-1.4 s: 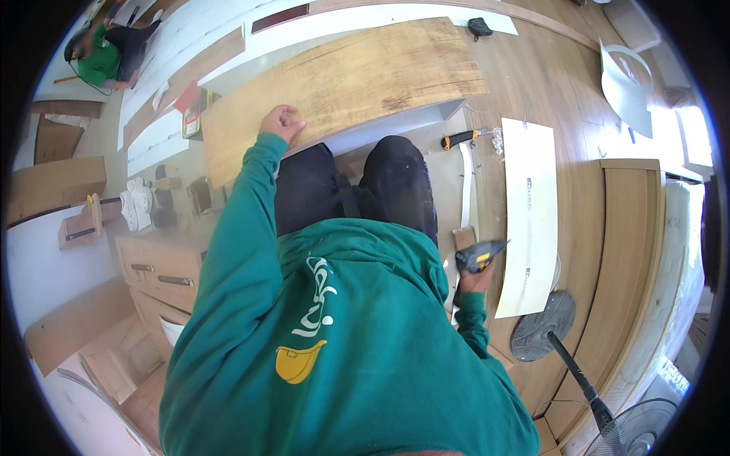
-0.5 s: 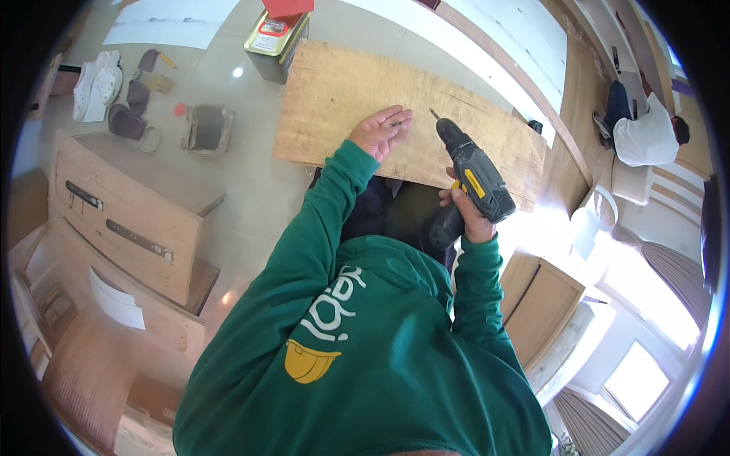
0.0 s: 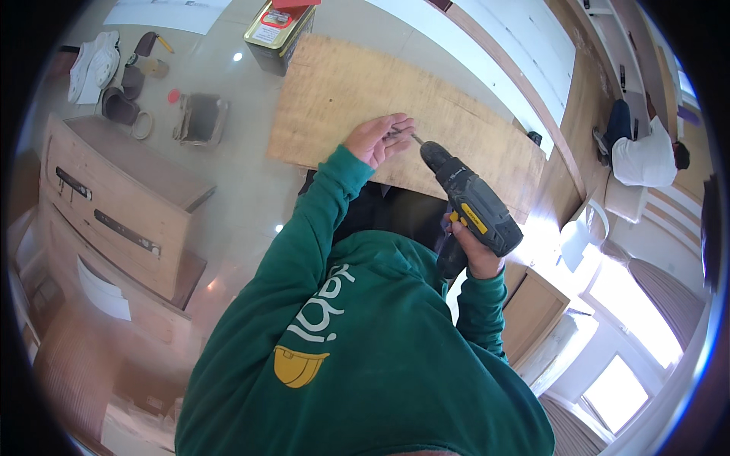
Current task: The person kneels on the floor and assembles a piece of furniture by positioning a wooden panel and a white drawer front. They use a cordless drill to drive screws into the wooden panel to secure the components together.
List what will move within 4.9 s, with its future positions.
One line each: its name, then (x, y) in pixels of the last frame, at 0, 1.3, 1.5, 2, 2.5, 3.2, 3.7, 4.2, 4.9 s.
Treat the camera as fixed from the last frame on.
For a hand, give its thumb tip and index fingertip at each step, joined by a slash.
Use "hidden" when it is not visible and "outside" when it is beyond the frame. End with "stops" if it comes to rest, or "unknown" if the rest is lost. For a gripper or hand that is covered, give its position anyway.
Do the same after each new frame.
black and yellow cordless drill: (472, 205) (465, 201) (464, 194) stops
small dark screw: (395, 131) (396, 136) (393, 129) (396, 133) (395, 136) (378, 135) (389, 133) stops
left hand: (389, 123)/(404, 118) (382, 129)/(393, 134) (382, 124)/(393, 130) (385, 126)/(395, 130) (384, 126)/(395, 132) (373, 125)/(389, 113) (383, 125)/(394, 120) (375, 122)/(391, 122) (385, 124)/(389, 113)
right hand: (452, 228)/(464, 206) (453, 221)/(455, 200) (452, 216)/(453, 195) stops

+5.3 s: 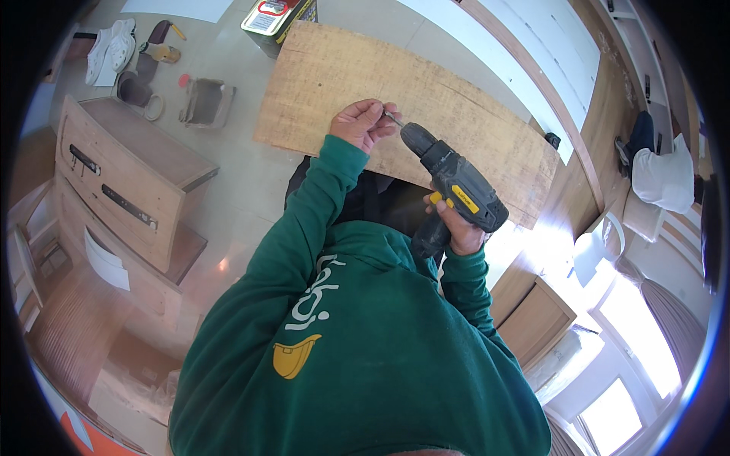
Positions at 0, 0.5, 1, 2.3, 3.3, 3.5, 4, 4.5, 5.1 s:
black and yellow cordless drill: (460, 186) (455, 180) (454, 179) (443, 160) (437, 81) (430, 73) (419, 62) (378, 24) (379, 23)
small dark screw: (387, 113) (376, 109) (375, 108) (372, 97) (342, 59) (336, 60) stops
left hand: (374, 107)/(383, 103) (361, 100)/(374, 103) (347, 94)/(363, 100) (352, 86)/(372, 87) (374, 103)/(394, 98) (381, 105)/(399, 99) (386, 106)/(402, 99) (393, 114)/(405, 101) (393, 114)/(407, 104)
right hand: (440, 203)/(445, 182) (435, 199)/(441, 179) (432, 199)/(438, 178) (421, 181)/(427, 161) (414, 111)/(422, 85) (409, 103)/(415, 74) (400, 91)/(403, 66) (372, 42)/(362, 27) (376, 49)/(371, 33)

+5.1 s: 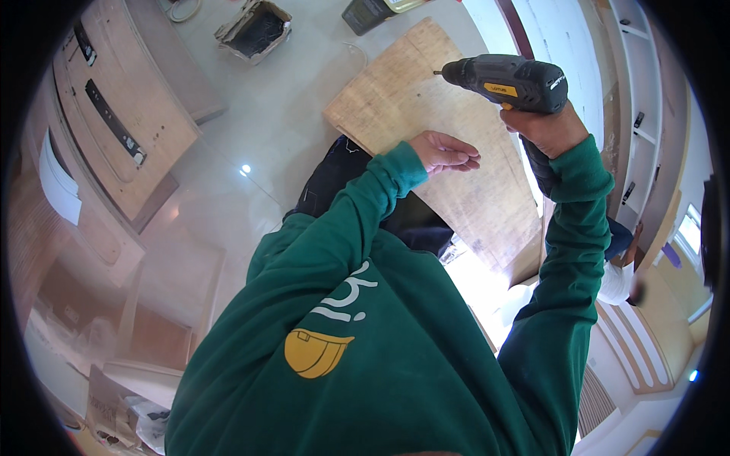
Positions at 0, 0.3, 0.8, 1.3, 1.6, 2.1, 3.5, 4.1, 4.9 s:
black and yellow cordless drill: (509, 84) (505, 83) (505, 79) (530, 99) (560, 187) (462, 208) stops
light wooden panel: (448, 146) (448, 146) (448, 146) (448, 146) (448, 146) (448, 146) (421, 138) (391, 182) (458, 188)
left hand: (463, 157)/(475, 153) (463, 157)/(474, 154) (466, 152)/(477, 149) (461, 142)/(473, 146) (453, 124)/(469, 143) (434, 119)/(423, 143) (282, 99)/(273, 106) (266, 117)/(277, 132) (313, 56)/(292, 71)
right hand: (507, 115)/(504, 93) (496, 111)/(496, 86) (494, 100)/(495, 75) (508, 114)/(512, 88) (526, 193)/(543, 156) (469, 222)/(476, 194) (525, 156)/(524, 157) (511, 176)/(510, 178) (510, 154)/(511, 158)

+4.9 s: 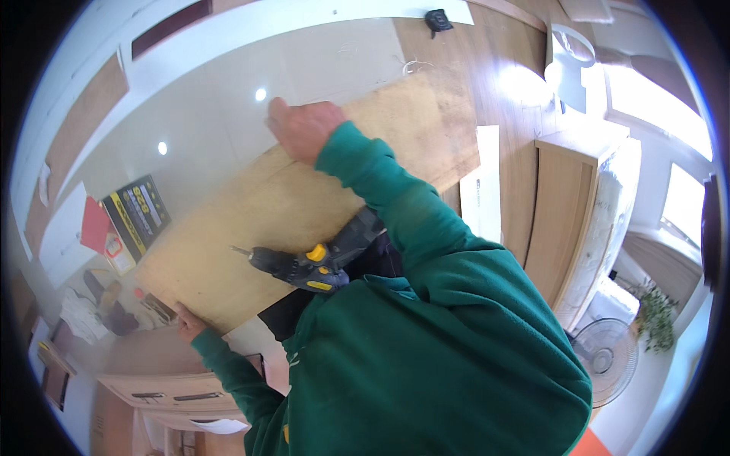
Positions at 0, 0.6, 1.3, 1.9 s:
light wooden panel: (314, 194) (323, 172) stops
left hand: (177, 304)/(190, 302) (147, 329)/(150, 324) (346, 235)/(362, 220) (338, 215)/(356, 213)
right hand: (272, 125)/(283, 118) (338, 155)/(336, 148) (383, 221)/(376, 213) (381, 230)/(378, 222)

